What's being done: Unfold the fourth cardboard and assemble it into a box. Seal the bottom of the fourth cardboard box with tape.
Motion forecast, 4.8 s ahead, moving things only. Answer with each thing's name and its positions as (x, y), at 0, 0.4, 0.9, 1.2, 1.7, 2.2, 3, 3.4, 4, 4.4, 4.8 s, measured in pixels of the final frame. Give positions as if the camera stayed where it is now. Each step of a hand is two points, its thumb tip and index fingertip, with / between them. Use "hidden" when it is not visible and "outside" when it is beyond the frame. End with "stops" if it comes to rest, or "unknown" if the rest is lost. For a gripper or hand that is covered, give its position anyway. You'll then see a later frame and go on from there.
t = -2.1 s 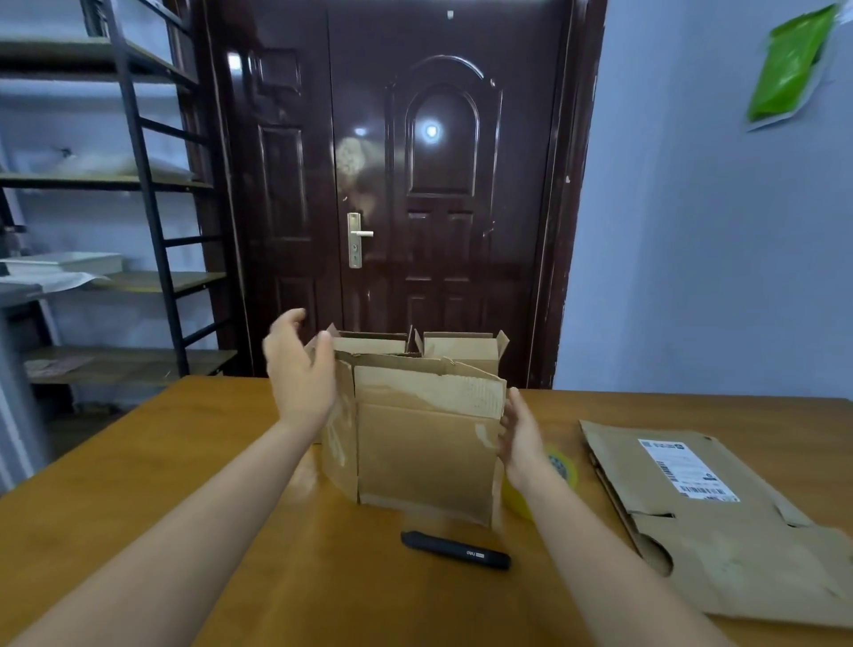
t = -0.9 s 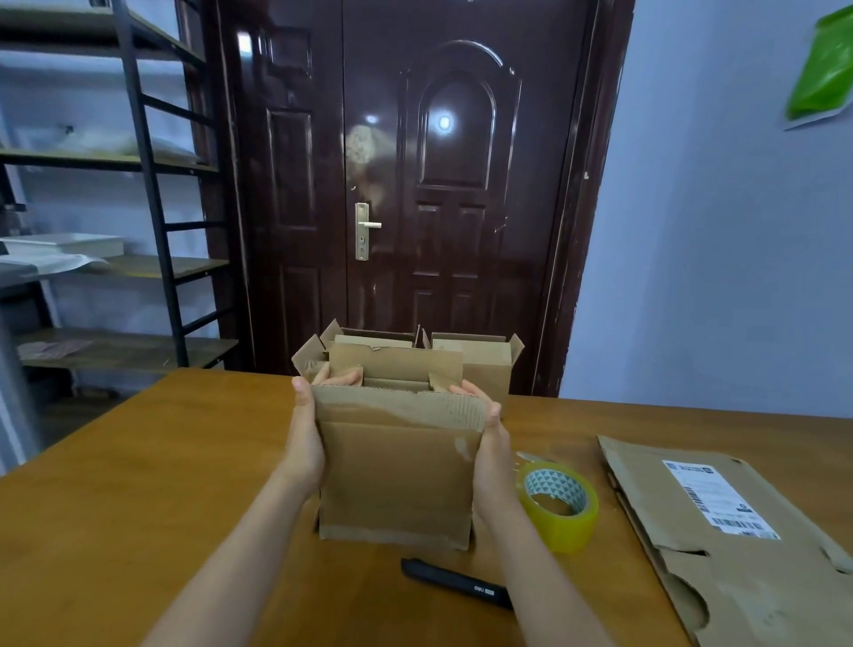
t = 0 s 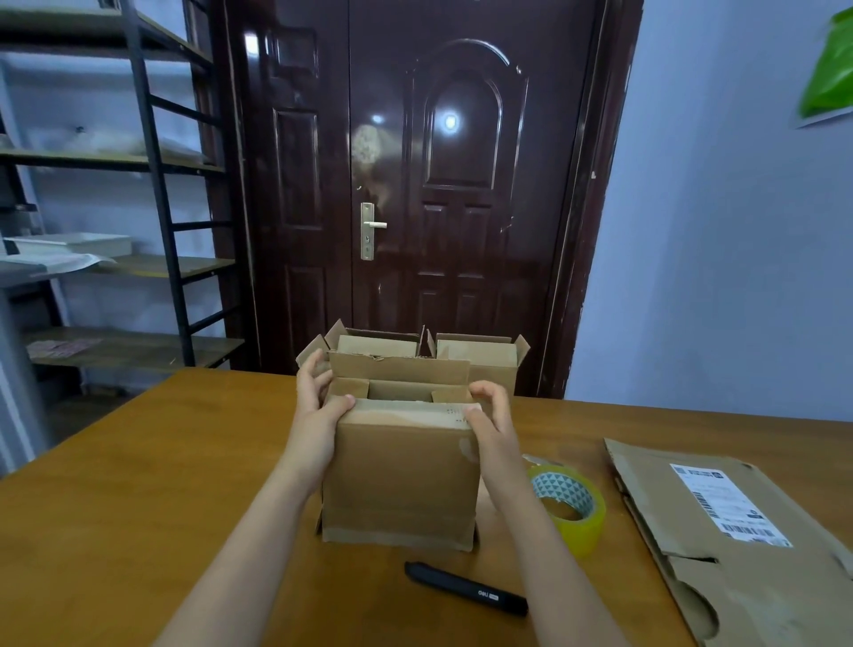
yellow packing tape roll: (564, 507) (564, 507) (564, 507) (564, 507) (564, 507) (560, 513) (564, 502) (560, 465) (539, 375) (520, 356) (522, 357)
left hand: (351, 391)/(328, 344) (347, 391)/(364, 395) (341, 391)/(358, 400) (339, 389)/(363, 392) (342, 388)/(361, 387) (343, 387)/(358, 388) (344, 381)/(344, 367) (363, 386)/(361, 379) (559, 336)/(499, 355) (503, 328)/(474, 339) (489, 326)/(490, 334)
right hand: (465, 408)/(459, 385) (470, 404)/(444, 397) (470, 411)/(445, 399) (470, 406)/(443, 397) (558, 417)/(537, 402) (576, 554)/(555, 519) (552, 506)/(569, 515) (554, 427)/(572, 452) (497, 316)/(513, 337) (469, 298)/(508, 323) (476, 282)/(520, 324)

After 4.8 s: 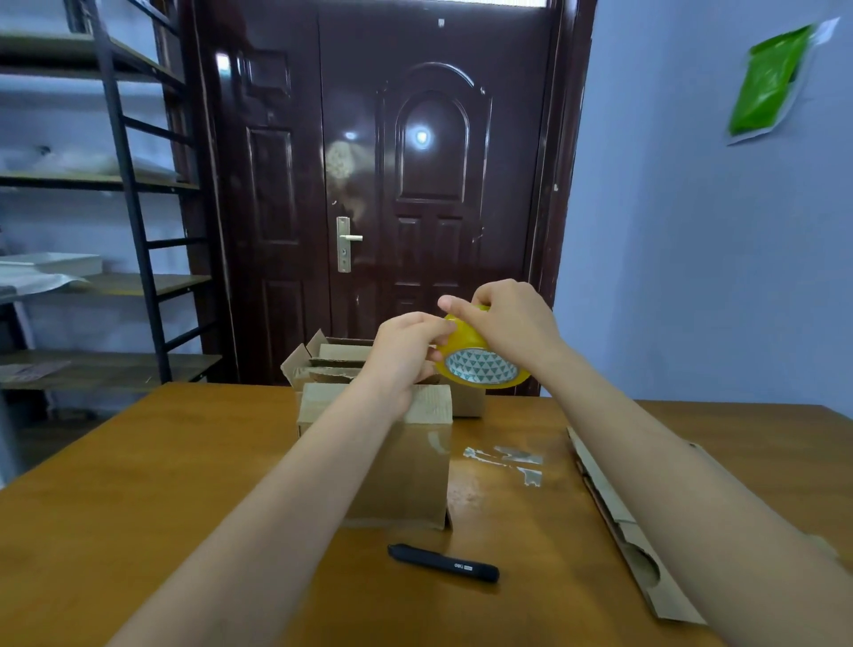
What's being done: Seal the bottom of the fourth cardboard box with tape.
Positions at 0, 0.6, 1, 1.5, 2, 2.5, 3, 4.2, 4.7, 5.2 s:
yellow packing tape roll: (481, 352) (498, 336) (488, 304) (473, 332) (456, 328) (524, 338) (548, 342) (517, 378) (493, 407) (479, 431)
left hand: (452, 327)/(453, 333) (443, 299)/(446, 306) (429, 276)/(433, 277) (413, 277)/(375, 262) (417, 238)/(387, 219) (345, 260)/(310, 246) (321, 310)/(290, 295) (321, 363)/(313, 355) (294, 362)/(289, 359) (299, 366)/(283, 358)
right hand: (440, 290)/(479, 325) (508, 347)/(501, 312) (502, 311)/(499, 275) (476, 302)/(465, 279) (480, 317)/(472, 299) (562, 324)/(543, 300) (571, 321)/(544, 295) (532, 351)/(511, 331) (511, 404)/(489, 376) (492, 433)/(478, 405)

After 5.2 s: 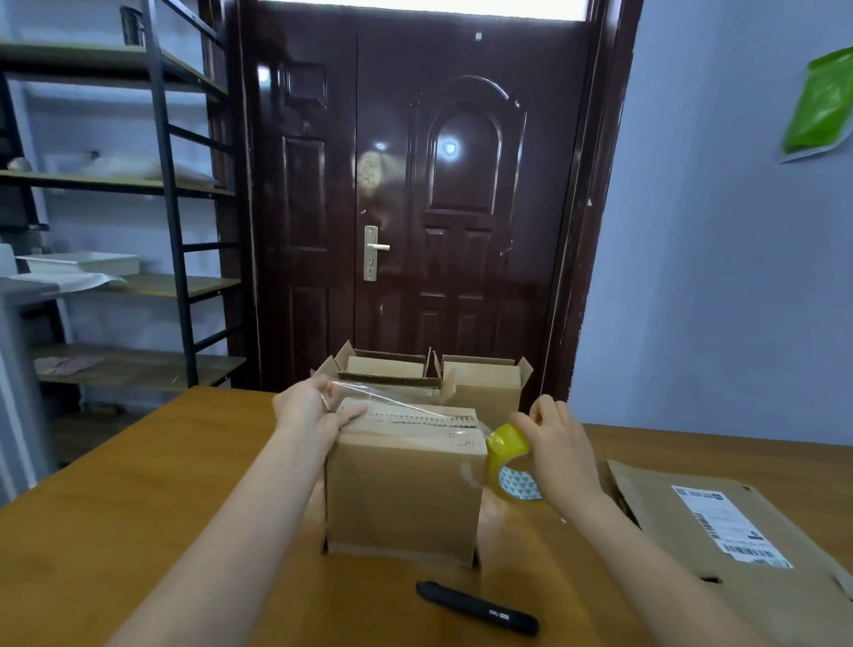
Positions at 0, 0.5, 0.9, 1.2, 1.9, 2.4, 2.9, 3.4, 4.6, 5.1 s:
brown cardboard box: (404, 483) (405, 479) (404, 480) (404, 481) (405, 480) (418, 486) (424, 498) (423, 506) stops
yellow packing tape roll: (517, 463) (512, 471) (511, 472) (510, 473) (506, 477) (517, 501) (533, 508) (529, 511) (523, 521) (521, 520)
left hand: (331, 383)/(315, 373) (328, 380)/(300, 364) (324, 400)/(292, 378) (331, 415)/(299, 407) (330, 435)/(348, 426) (329, 422)/(361, 436) (322, 399)/(359, 437) (336, 439)/(360, 455) (433, 454)/(412, 430) (440, 455)/(426, 424)
right hand: (530, 465)/(516, 434) (508, 492)/(508, 446) (508, 494)/(509, 446) (508, 493)/(507, 445) (509, 474)/(498, 443) (519, 496)/(502, 468) (502, 459)/(490, 447) (508, 467)/(486, 449) (524, 475)/(498, 449) (528, 476)/(502, 448)

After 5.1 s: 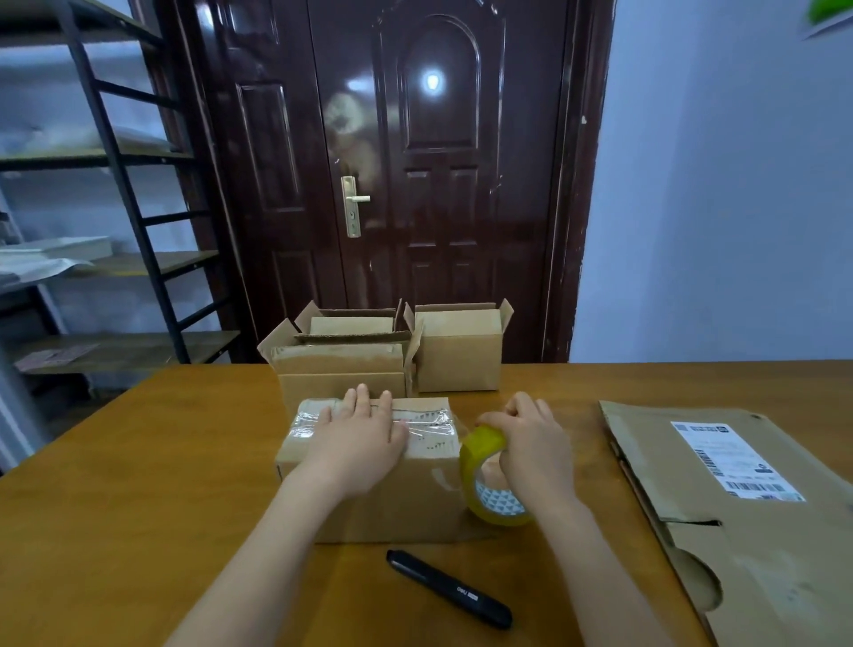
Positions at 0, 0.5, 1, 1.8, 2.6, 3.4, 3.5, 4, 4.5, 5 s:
yellow packing tape roll: (497, 476) (495, 476) (495, 476) (505, 468) (510, 476) (530, 471) stops
black utility knife: (449, 588) (449, 588) (449, 588) (449, 588) (449, 588) (497, 497) (512, 487) (516, 481) (500, 483) (493, 478)
left hand: (399, 416)/(387, 383) (453, 458)/(460, 402) (451, 458)/(458, 406) (446, 454)/(458, 411) (458, 417)/(461, 424) (467, 420)/(490, 438) (477, 412)/(492, 439) (471, 421)/(497, 433) (473, 429)/(502, 427) (476, 428)/(499, 432)
right hand: (503, 429)/(473, 401) (496, 428)/(472, 401) (505, 444)/(486, 402) (512, 440)/(489, 406) (500, 460)/(471, 424) (505, 519)/(490, 524) (515, 520)/(495, 494) (523, 504)/(516, 470) (507, 500)/(507, 472) (495, 513)/(503, 488)

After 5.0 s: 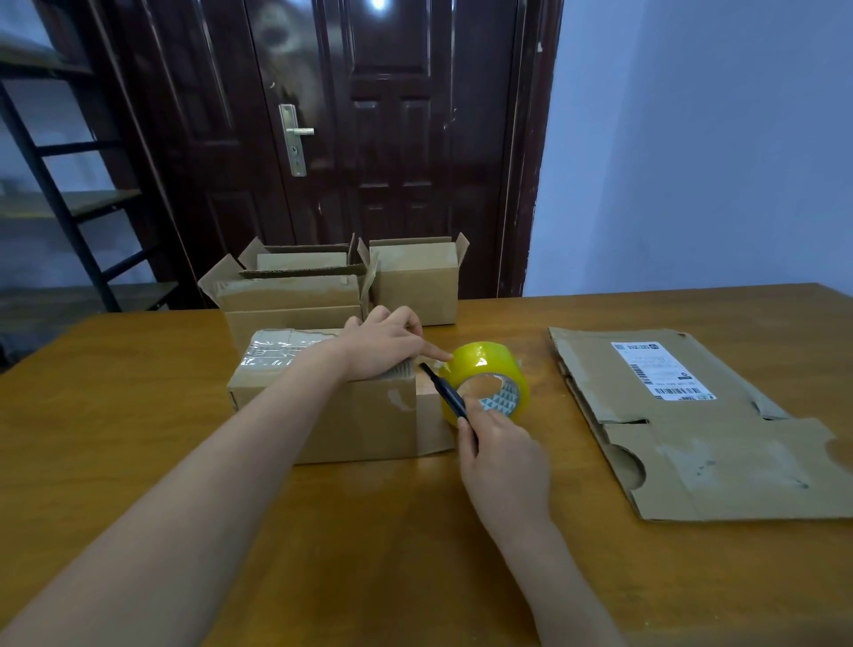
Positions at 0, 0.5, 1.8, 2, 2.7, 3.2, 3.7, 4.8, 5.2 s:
yellow packing tape roll: (485, 383) (485, 383) (477, 380) (477, 376) (492, 379) (492, 382) (460, 390) (509, 442) (524, 455)
black utility knife: (450, 398) (457, 403) (407, 491) stops
left hand: (433, 351)/(455, 356) (432, 351)/(458, 353) (422, 343)/(433, 350) (423, 341)/(430, 360) (432, 359)/(422, 384) (427, 358)/(436, 365) (428, 355)/(433, 363) (435, 354)/(433, 360) (441, 345)/(442, 322)
right hand: (453, 427)/(460, 406) (467, 406)/(464, 386) (426, 386)/(438, 345) (435, 378)/(438, 357) (471, 345)/(468, 332) (473, 345)/(470, 329) (489, 333)/(485, 324) (558, 407)/(549, 393) (585, 393)/(570, 400)

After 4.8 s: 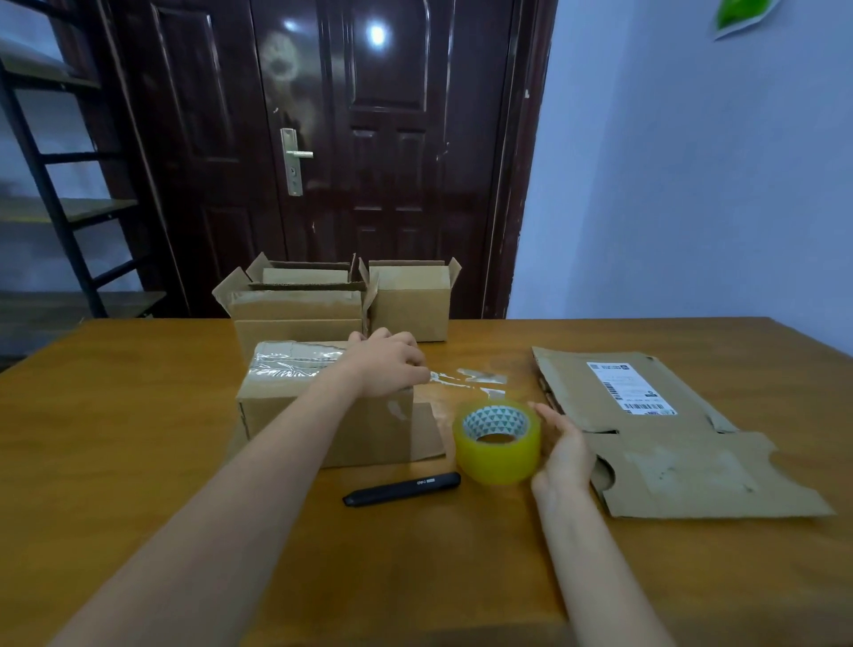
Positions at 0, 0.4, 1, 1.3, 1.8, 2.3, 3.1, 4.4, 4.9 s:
brown cardboard box: (331, 404) (332, 404) (328, 397) (331, 405) (327, 404) (326, 407) (351, 250) (443, 341) (455, 339)
left hand: (431, 365)/(428, 372) (437, 357)/(438, 336) (296, 301)/(268, 306) (314, 338)/(268, 339) (301, 353)/(252, 330) (300, 363)/(284, 352) (224, 218)/(199, 135) (407, 355)/(385, 333) (414, 353)/(394, 323)
right hand: (540, 417)/(532, 404) (563, 405)/(550, 410) (390, 304)/(386, 315) (360, 342)/(396, 326) (354, 358)/(376, 357) (356, 363)/(366, 360) (454, 243)/(422, 221) (485, 352)/(488, 337) (496, 350)/(503, 335)

